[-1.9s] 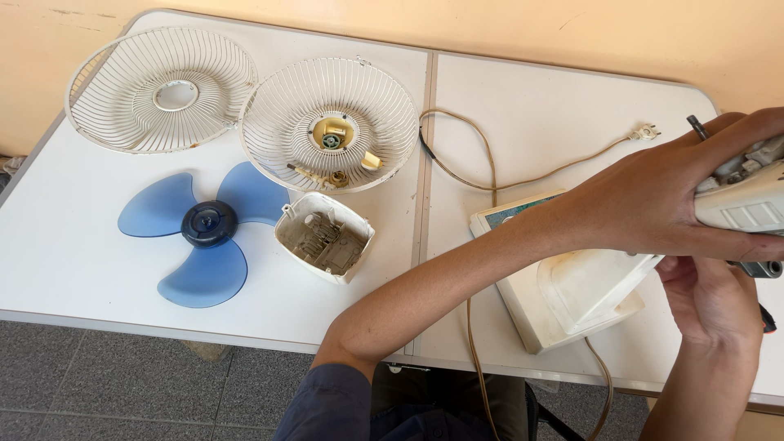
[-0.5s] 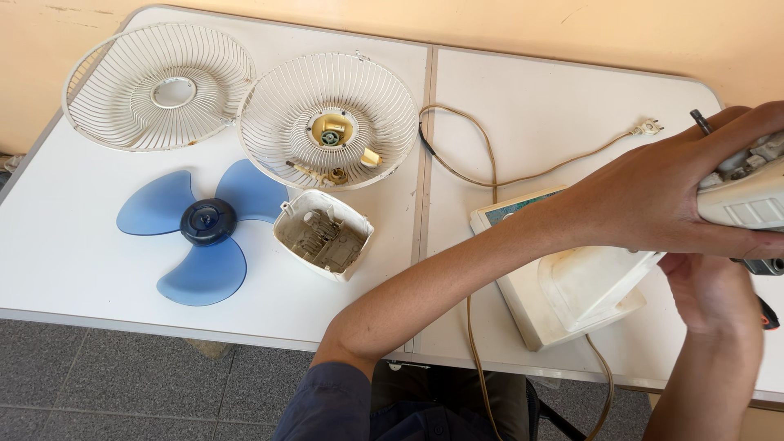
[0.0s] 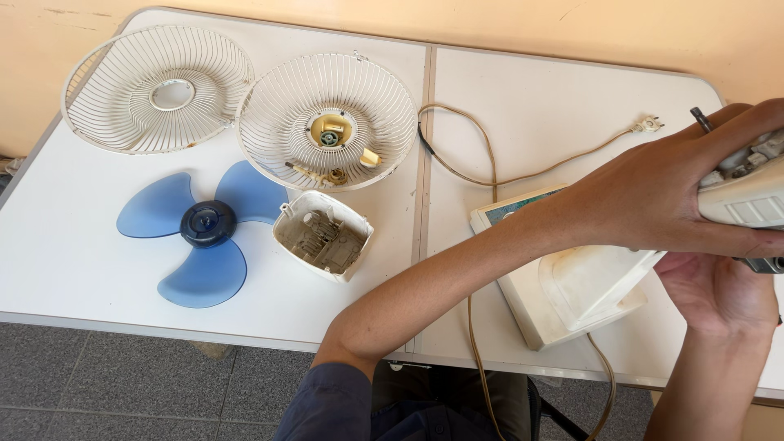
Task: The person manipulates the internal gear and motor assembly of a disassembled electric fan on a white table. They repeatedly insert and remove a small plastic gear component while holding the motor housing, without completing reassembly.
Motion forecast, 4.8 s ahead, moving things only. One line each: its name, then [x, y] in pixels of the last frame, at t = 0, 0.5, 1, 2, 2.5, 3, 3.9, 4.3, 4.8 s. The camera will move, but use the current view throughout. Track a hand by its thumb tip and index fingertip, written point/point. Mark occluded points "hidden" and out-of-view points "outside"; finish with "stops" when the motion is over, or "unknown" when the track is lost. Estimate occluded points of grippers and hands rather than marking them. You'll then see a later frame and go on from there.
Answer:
white fan body with motor and stand: [744, 201] [748, 200] [772, 196] [780, 197] [778, 196] [778, 198] [760, 182] stops
left hand: [776, 256]/outside [773, 256]/outside outside outside outside outside [781, 254]/outside stops
right hand: [748, 212]/[703, 165] [726, 231]/[691, 205] [725, 224]/[693, 190] outside/[766, 169] [774, 230]/[730, 192] [730, 210]/[721, 175] [667, 238]/[669, 209] [694, 237]/[678, 210] [695, 232]/[688, 207]

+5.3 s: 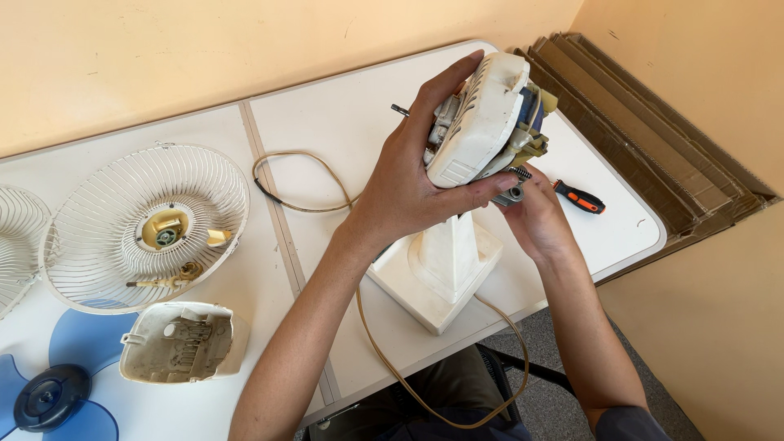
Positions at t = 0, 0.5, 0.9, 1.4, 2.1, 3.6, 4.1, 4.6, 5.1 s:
right hand: [509, 173]/[493, 167] [513, 176]/[505, 146] [490, 171]/[480, 162] [502, 170]/[485, 177] [503, 170]/[485, 167] [511, 172]/[489, 161] [498, 168]/[479, 153] [506, 165]/[479, 153] [487, 171]/[475, 166]

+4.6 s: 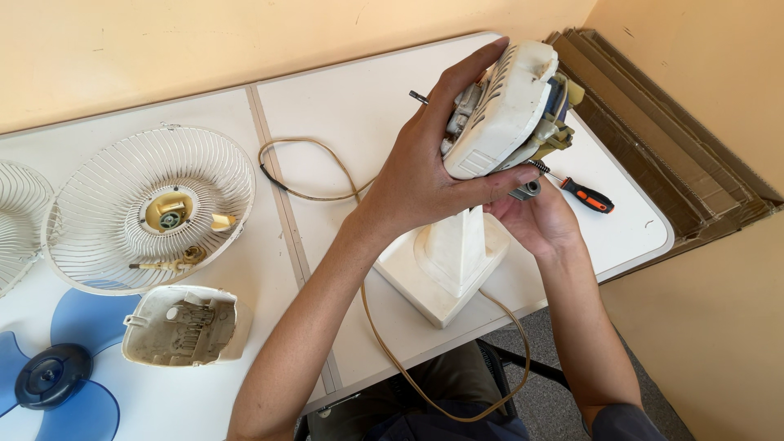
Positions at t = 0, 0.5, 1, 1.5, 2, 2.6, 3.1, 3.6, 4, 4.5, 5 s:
right hand: [521, 161]/[492, 148] [500, 166]/[487, 161] [509, 161]/[490, 165] [513, 161]/[493, 161] [528, 163]/[506, 148] [523, 168]/[508, 147] [509, 170]/[501, 159] [510, 177]/[510, 154] [504, 173]/[492, 161] [511, 161]/[493, 164] [523, 158]/[502, 162]

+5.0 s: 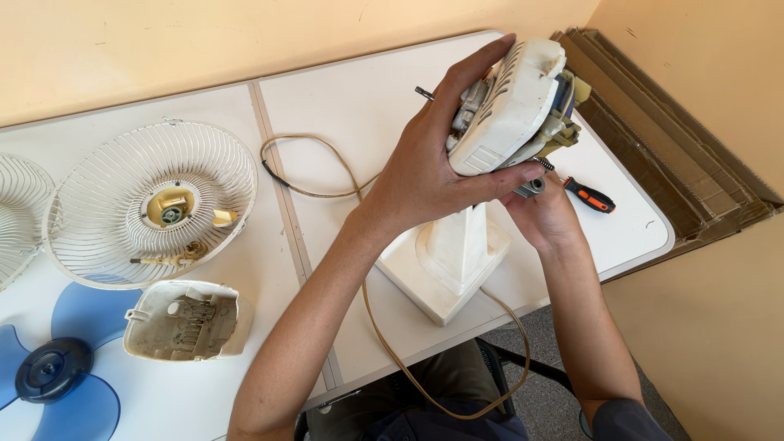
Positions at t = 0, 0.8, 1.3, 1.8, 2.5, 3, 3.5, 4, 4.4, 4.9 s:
right hand: [527, 157]/[505, 161] [503, 159]/[495, 168] [509, 157]/[499, 144] [530, 153]/[510, 152] [531, 160]/[511, 146] [521, 169]/[506, 165] [516, 165]/[503, 179] [512, 164]/[498, 157] [504, 183]/[500, 181] [509, 166]/[499, 165]

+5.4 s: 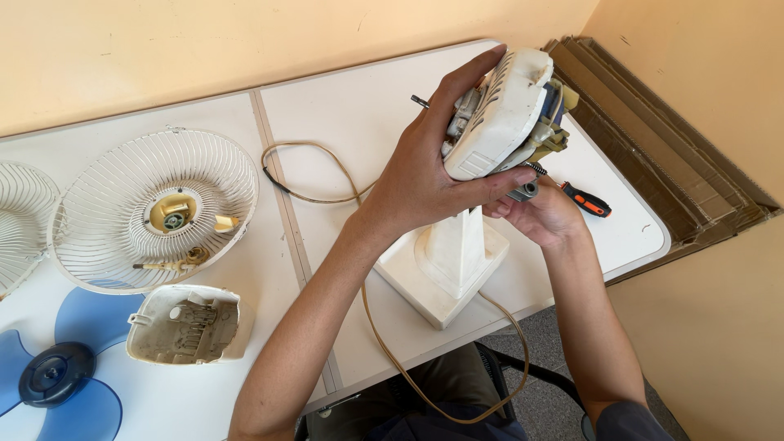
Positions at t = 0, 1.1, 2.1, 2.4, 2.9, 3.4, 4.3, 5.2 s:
white fan body with motor and stand: [488, 138] [484, 140] [486, 135] [485, 141] [484, 140] [476, 139] [499, 136] [505, 139]
cream plastic knob with metal bolt: hidden hidden [518, 204] [519, 223] [535, 248] [535, 227] [536, 193] [499, 210]
left hand: [527, 189]/[490, 65] [525, 188]/[489, 64] [526, 188]/[473, 53] [509, 187]/[457, 63] [435, 210]/[402, 139] [479, 194]/[455, 87] [460, 175]/[455, 94] [464, 181]/[458, 94]
right hand: [516, 183]/[495, 173] [516, 168]/[495, 173] [535, 207]/[520, 186] [538, 225]/[516, 200] [535, 247]/[526, 225] [432, 249]/[458, 213] [527, 201]/[520, 178] [488, 211]/[507, 196]

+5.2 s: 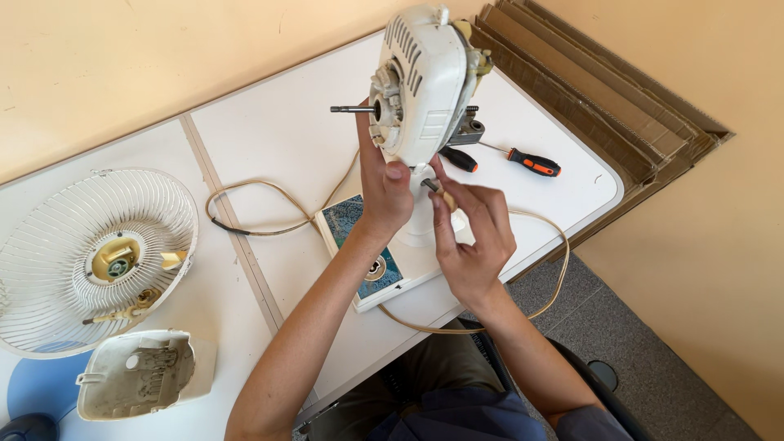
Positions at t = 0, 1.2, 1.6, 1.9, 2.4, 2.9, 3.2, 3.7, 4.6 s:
white fan body with motor and stand: [429, 125] [428, 125] [427, 123] [434, 125] [430, 125] [428, 125] [425, 129] [415, 127] [410, 127]
cream plastic knob with metal bolt: [445, 196] [434, 191] [433, 185] [432, 191] [432, 193] [444, 209] [469, 218] [464, 151] hidden
left hand: [395, 174]/[384, 87] [391, 177]/[388, 91] [390, 175]/[386, 90] [397, 171]/[387, 89] [395, 175]/[386, 91] [392, 179]/[390, 88] [391, 179]/[391, 92] [355, 158]/[372, 96] [393, 133]/[428, 145]
right hand: [435, 199]/[449, 180] [420, 196]/[432, 216] [418, 188]/[425, 213] [419, 215]/[443, 178] [418, 212]/[448, 187] [431, 213]/[444, 229] [459, 217]/[459, 226] [473, 151]/[442, 156] outside/[404, 11]

